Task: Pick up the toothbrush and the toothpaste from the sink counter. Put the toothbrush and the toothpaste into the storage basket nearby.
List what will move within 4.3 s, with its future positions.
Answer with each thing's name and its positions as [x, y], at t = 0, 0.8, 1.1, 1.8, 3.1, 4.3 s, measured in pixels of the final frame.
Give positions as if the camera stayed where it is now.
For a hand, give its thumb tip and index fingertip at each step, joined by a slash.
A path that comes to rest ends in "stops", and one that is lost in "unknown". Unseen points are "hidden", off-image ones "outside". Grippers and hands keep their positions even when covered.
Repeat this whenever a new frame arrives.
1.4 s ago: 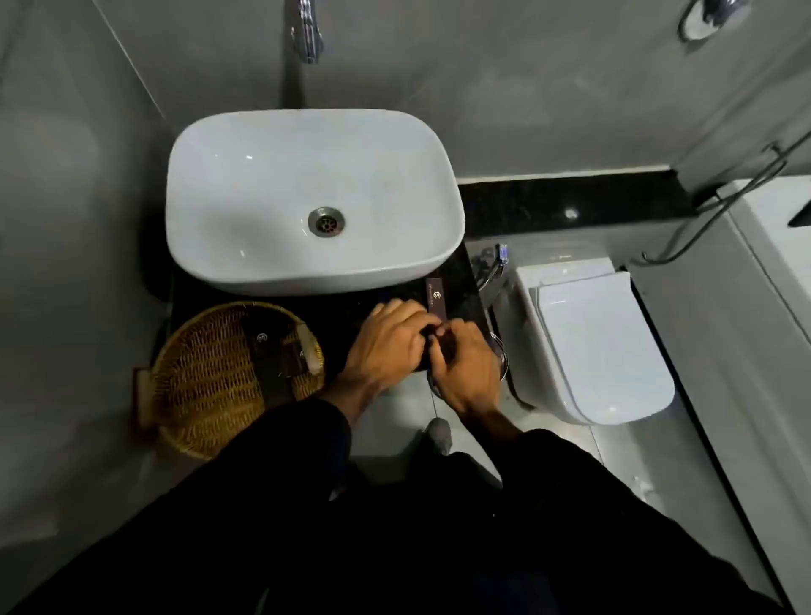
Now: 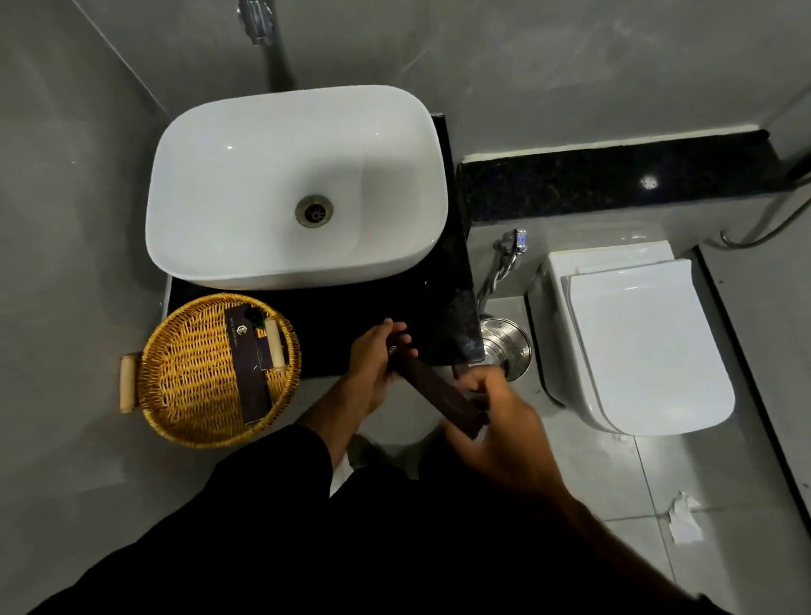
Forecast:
long dark brown cardboard box: [437, 391] [620, 245] [498, 325] [538, 320] hidden hidden
white toothbrush: hidden [425, 326] [466, 288] [446, 324] [236, 366] [217, 374]
small toothpaste tube: hidden [410, 336] [446, 298] [417, 312] [190, 354] [192, 366]
left hand: [392, 323]/[407, 331] [423, 328]/[418, 338] [454, 291]/[458, 297] [420, 276]/[419, 300] [181, 348]/[199, 349] [195, 372]/[187, 365]
right hand: [438, 429]/[455, 393] [701, 249]/[803, 196] [486, 404]/[525, 337] [530, 348]/[571, 327] [237, 362]/[224, 363] [221, 374]/[219, 356]

